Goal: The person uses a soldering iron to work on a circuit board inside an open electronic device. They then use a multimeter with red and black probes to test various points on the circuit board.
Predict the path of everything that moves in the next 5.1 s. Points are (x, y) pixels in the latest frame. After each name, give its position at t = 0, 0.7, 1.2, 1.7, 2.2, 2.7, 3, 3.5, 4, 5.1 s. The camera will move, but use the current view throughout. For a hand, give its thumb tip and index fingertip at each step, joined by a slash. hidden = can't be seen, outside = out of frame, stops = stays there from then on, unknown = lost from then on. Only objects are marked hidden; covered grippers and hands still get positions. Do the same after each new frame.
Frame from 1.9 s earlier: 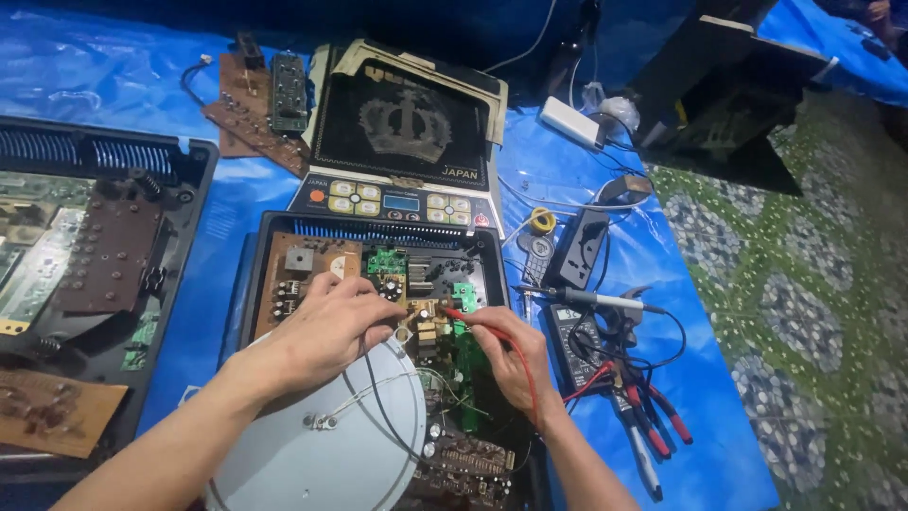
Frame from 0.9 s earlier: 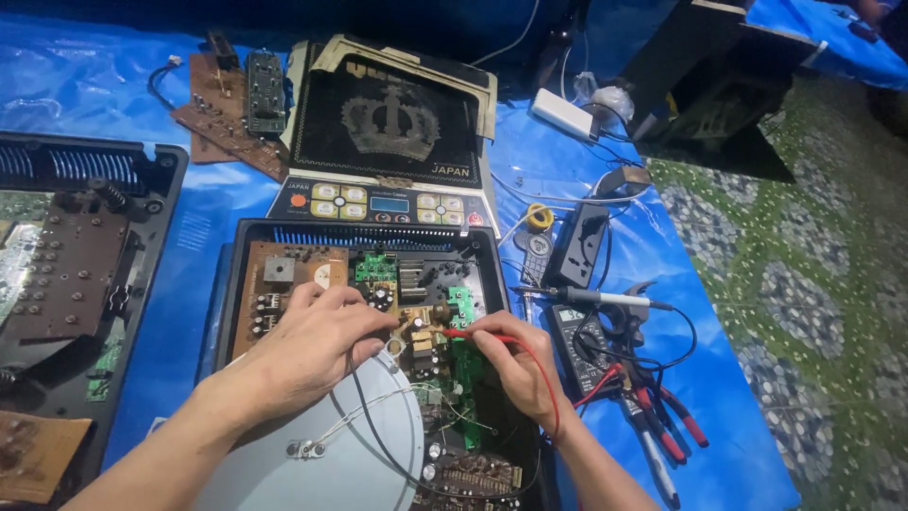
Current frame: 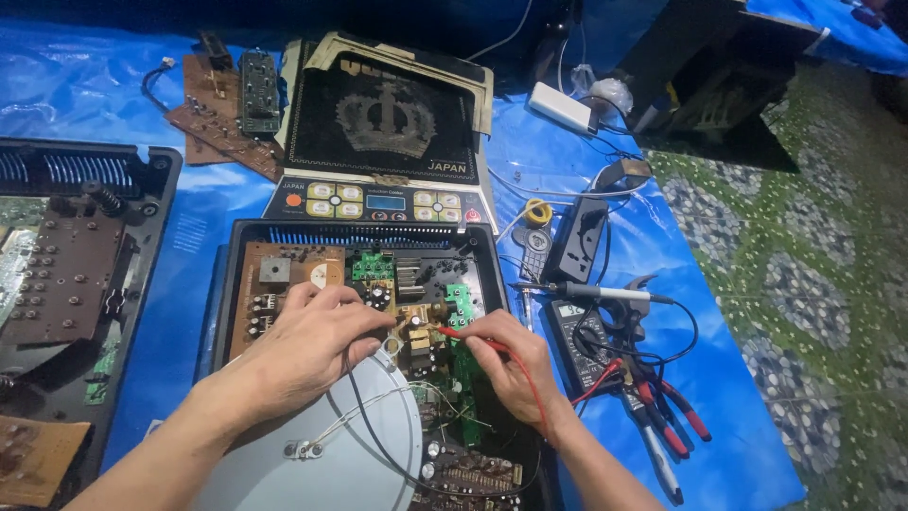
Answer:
red multimeter probe: (451, 332) (476, 333) (473, 333) (467, 329) (460, 329) (460, 329) (463, 329) (461, 326) (457, 327) (471, 315)
right hand: (471, 344)/(459, 337) (497, 327)/(484, 337) (487, 328)/(481, 335) (485, 329)/(476, 333) (476, 327)/(468, 330) (475, 327)/(467, 329) (479, 323)/(469, 329) (476, 323)/(469, 327) (471, 327)/(465, 328) (479, 320)/(471, 314)

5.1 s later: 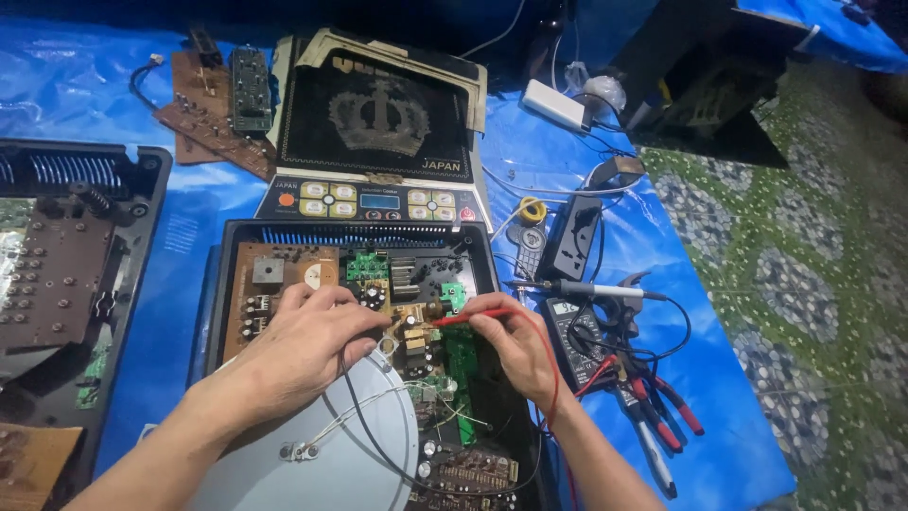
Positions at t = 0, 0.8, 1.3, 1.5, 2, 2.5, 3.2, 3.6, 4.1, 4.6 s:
red multimeter probe: (467, 317) (461, 298) (467, 298) (472, 294) (463, 298) stops
right hand: (475, 322)/(467, 315) (464, 291)/(463, 293) (468, 289)/(467, 294) (474, 285)/(471, 292) (465, 291)/(462, 293) stops

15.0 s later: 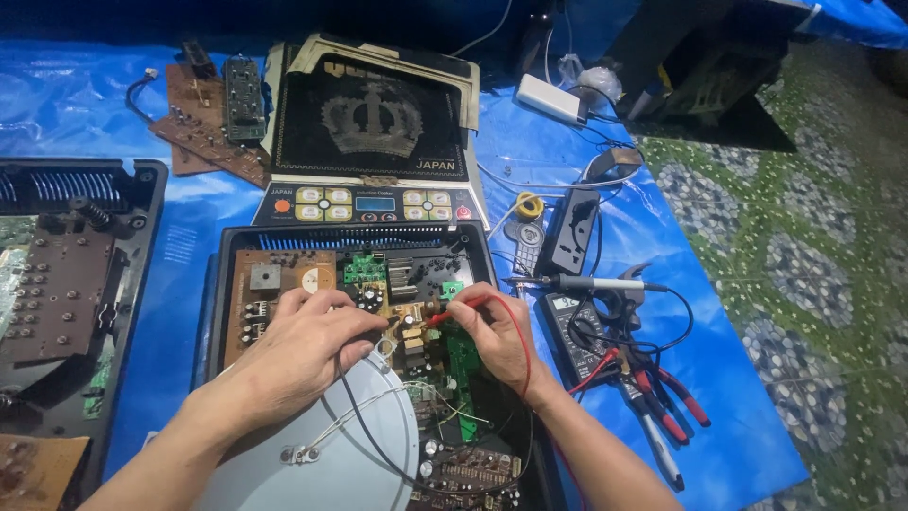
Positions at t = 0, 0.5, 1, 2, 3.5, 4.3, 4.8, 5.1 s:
right hand: (451, 310)/(451, 310) (447, 312)/(446, 308) (461, 299)/(458, 304) (438, 320)/(431, 313) (457, 294)/(451, 301) stops

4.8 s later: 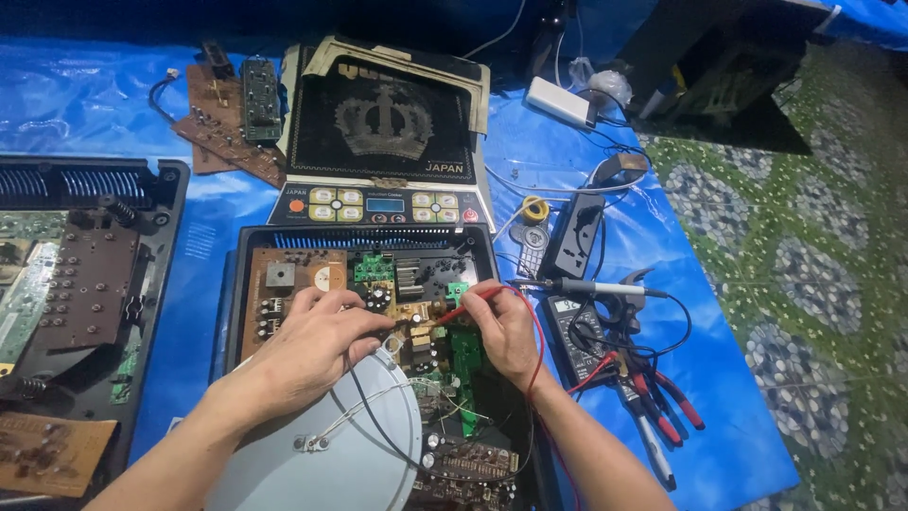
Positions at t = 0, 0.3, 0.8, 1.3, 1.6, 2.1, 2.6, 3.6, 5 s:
red multimeter probe: (467, 305) (468, 305) (467, 305) (467, 306) (468, 306) (467, 305) (467, 304) (496, 292) (463, 310)
right hand: (467, 295)/(462, 302) (467, 295)/(463, 303) (467, 295)/(463, 303) (466, 299)/(462, 304) (467, 295)/(463, 302) (466, 296)/(462, 303) (466, 295)/(462, 302) (505, 283)/(491, 291) (462, 300)/(458, 307)

